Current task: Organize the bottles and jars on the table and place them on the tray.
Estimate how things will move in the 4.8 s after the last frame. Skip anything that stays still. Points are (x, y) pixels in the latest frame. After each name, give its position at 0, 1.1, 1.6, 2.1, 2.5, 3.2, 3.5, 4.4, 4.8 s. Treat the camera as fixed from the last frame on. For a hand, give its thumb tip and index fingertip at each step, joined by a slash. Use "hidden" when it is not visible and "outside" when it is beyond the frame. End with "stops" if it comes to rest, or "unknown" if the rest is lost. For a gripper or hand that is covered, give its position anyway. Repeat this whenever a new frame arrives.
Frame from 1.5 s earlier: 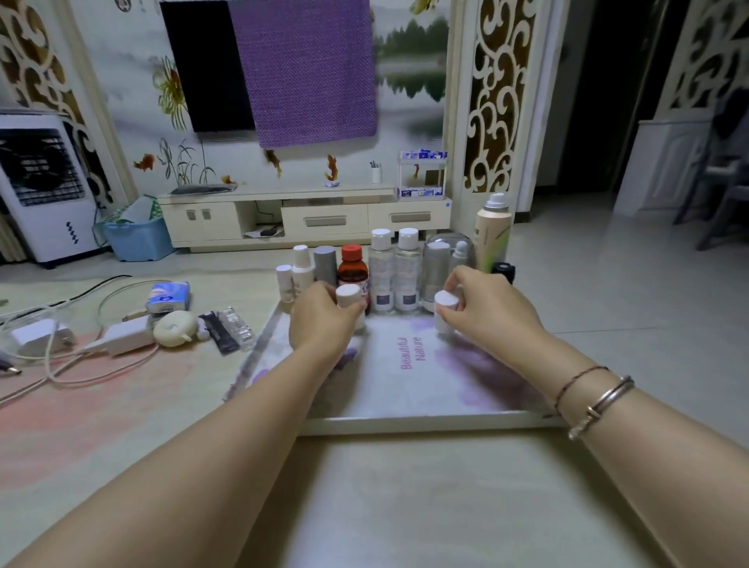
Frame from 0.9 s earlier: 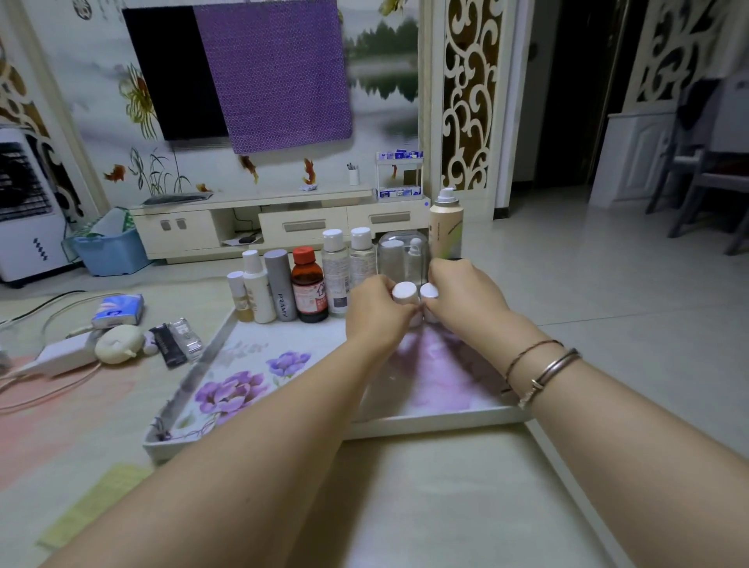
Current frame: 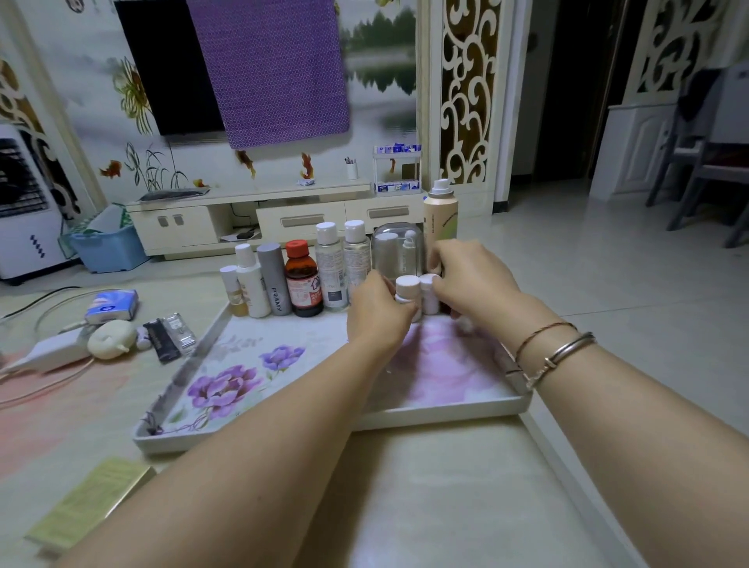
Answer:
wide white pill bottle: (408, 296) (443, 303) (458, 304) stops
flat gold box: (91, 504) (91, 504) (91, 504) (91, 504) (91, 504) (93, 517) (173, 418) (491, 334) (477, 326)
left hand: (411, 301)/(395, 291) (442, 315)/(431, 303) (453, 319)/(442, 310) (243, 341)/(242, 321) outside (31, 447)/(58, 415) (98, 405)/(122, 383) (459, 362)/(487, 344) (454, 364)/(484, 358)
right hand: (439, 272)/(434, 267) (485, 289)/(469, 293) (481, 289)/(482, 292) (339, 343)/(332, 349) (107, 364)/(106, 369) (123, 519)/(65, 495) (165, 460)/(177, 397) (494, 346)/(497, 315) (490, 325)/(486, 294)

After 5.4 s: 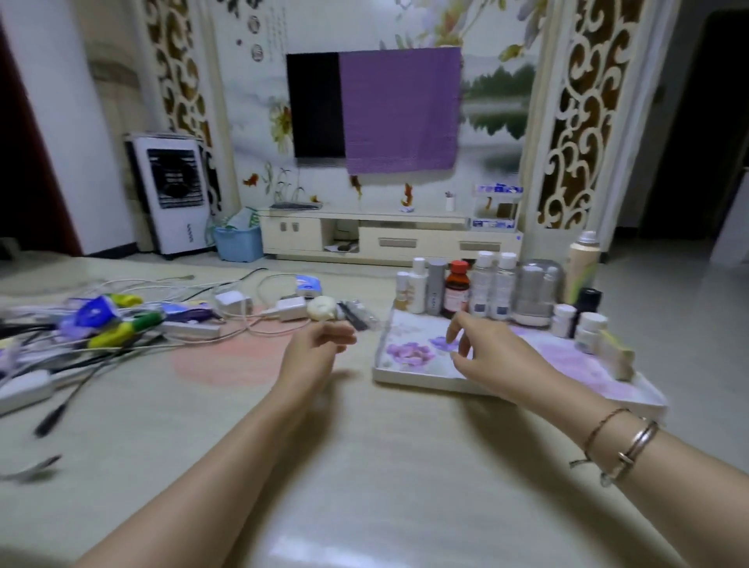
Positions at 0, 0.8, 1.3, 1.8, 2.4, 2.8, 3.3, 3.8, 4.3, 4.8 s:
round cream case: (322, 309) (315, 308) (420, 319) (570, 332) (552, 326) (553, 331) (543, 328) stops
left hand: (326, 354)/(353, 333) (252, 326)/(268, 311) (337, 345)/(358, 330) (492, 345)/(509, 338) (548, 328)/(549, 326) (553, 328)/(545, 319) (544, 324)/(524, 321) (494, 309)/(491, 308) (336, 317)/(336, 310) (331, 316)/(334, 300)
right hand: (451, 349)/(447, 337) (313, 313)/(315, 295) (413, 334)/(417, 305) (566, 343)/(573, 312) (546, 335)/(557, 311) (566, 342)/(572, 311) (577, 328)/(571, 313) (548, 333)/(543, 317) (363, 309)/(367, 297) (352, 318)/(359, 303)

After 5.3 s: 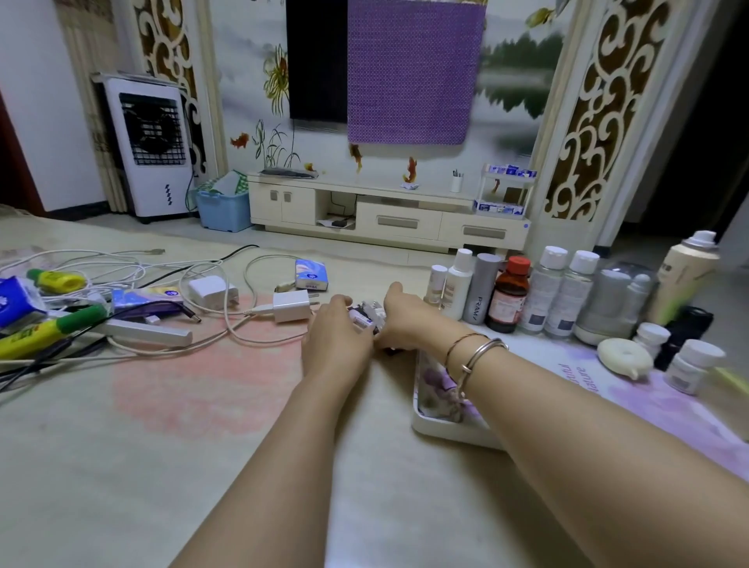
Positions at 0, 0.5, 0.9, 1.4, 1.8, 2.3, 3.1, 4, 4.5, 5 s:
bunch of black and clear sachets: (371, 315) (531, 333) (663, 364) (701, 397) (702, 401) (715, 410) (745, 419) outside stops
tiny white vial: hidden (457, 324) (630, 370) (636, 393) (661, 402) hidden hidden (699, 384) (727, 367) (722, 335)
left hand: (367, 322)/(351, 299) (484, 326)/(475, 314) (636, 377)/(626, 361) (647, 408)/(644, 389) (675, 415)/(671, 400) (679, 415)/(678, 396) (690, 405)/(686, 381) (713, 394)/(688, 370) (706, 368)/(692, 359) (676, 377)/(671, 376)
right hand: (373, 332)/(392, 303) (539, 353)/(533, 338) (682, 387)/(672, 371) (680, 410)/(717, 423) (694, 414)/(684, 408) (708, 399)/(726, 369) (748, 420)/(748, 384) outside/(742, 366) (718, 349)/(711, 344) (701, 325)/(693, 325)

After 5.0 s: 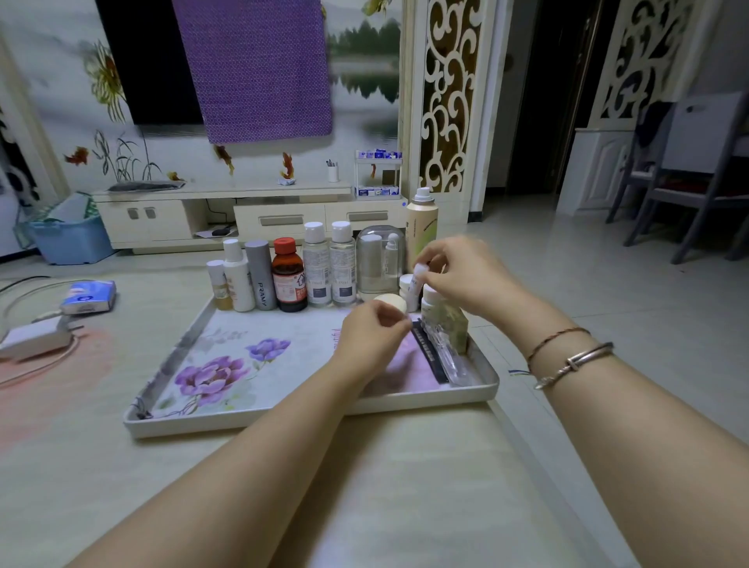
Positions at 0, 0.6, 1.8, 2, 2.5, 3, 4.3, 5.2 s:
small white pill bottle: (408, 292) (408, 292) (406, 290) (406, 283) (440, 277) (447, 281) (471, 335) (427, 259)
tiny white vial: (419, 274) hidden hidden hidden (415, 308) (415, 308) (415, 308) (400, 295)
left hand: (409, 317)/(408, 317) (414, 336)/(413, 328) (412, 339)/(418, 325) (413, 339)/(420, 324) (397, 324)/(400, 307) (398, 320)/(386, 295) (408, 322)/(377, 299) (414, 295)/(386, 301)
right hand: (415, 269)/(410, 270) (412, 288)/(408, 284) (413, 274)/(413, 274) (409, 266)/(413, 265) (440, 262)/(449, 248) (441, 276)/(456, 260) (457, 331)/(474, 311) (421, 253)/(439, 239)

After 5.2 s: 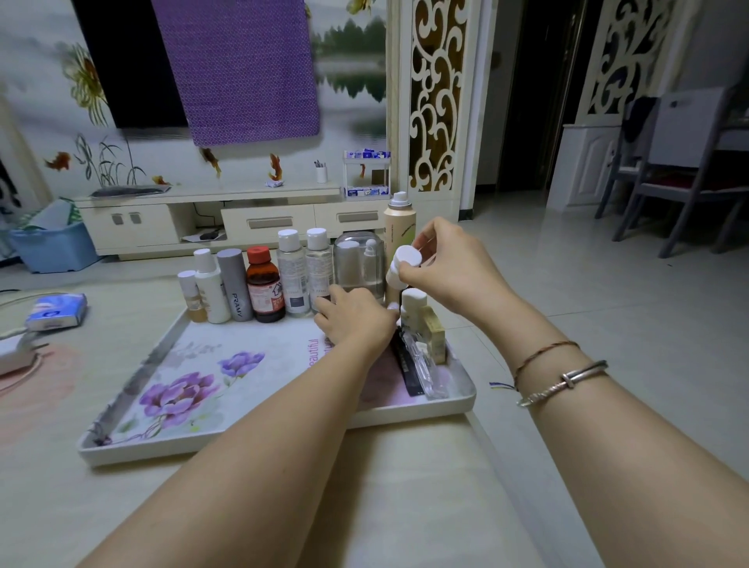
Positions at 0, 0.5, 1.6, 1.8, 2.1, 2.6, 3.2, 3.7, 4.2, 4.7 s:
small white pill bottle: (403, 267) (390, 295) stops
tiny white vial: (375, 305) (366, 298) (429, 323) (457, 344) (452, 347) (443, 354) hidden hidden hidden hidden
left hand: (393, 302)/(366, 308) (365, 304)/(367, 314) (381, 334)/(365, 307) (392, 328)/(374, 303) (391, 327)/(371, 307) (393, 330)/(366, 312) (296, 360)/(284, 320) outside outside outside
right hand: (396, 261)/(414, 246) (388, 285)/(398, 276) (420, 305)/(428, 307) (450, 332)/(451, 332) (451, 329)/(444, 327) (440, 343)/(448, 322) (326, 372)/(328, 352) outside outside outside

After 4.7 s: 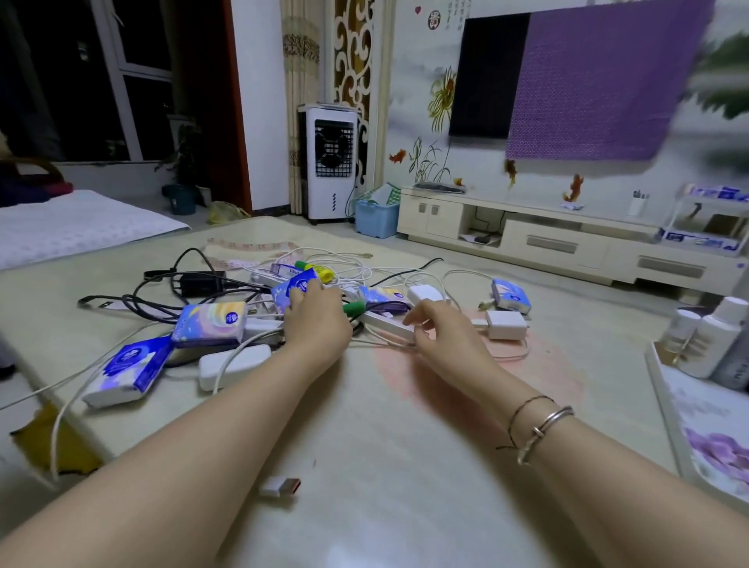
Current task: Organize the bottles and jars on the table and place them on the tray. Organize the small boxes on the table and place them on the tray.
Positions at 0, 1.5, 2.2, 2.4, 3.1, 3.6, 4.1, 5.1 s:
yellow glue bottle with green cap: (348, 309) outside outside outside hidden hidden hidden hidden
yellow glue bottle with green cap: (318, 273) (318, 273) (318, 273) (318, 273) (318, 273) (318, 273) (318, 273) (362, 240)
left hand: (334, 311)/(333, 297) outside outside outside outside (553, 369)/(569, 366) (271, 282)/(286, 274) (297, 256)/(307, 252)
right hand: (420, 326)/(403, 322) outside outside outside outside (663, 390)/(664, 369) (368, 294)/(363, 291) (360, 249)/(363, 244)

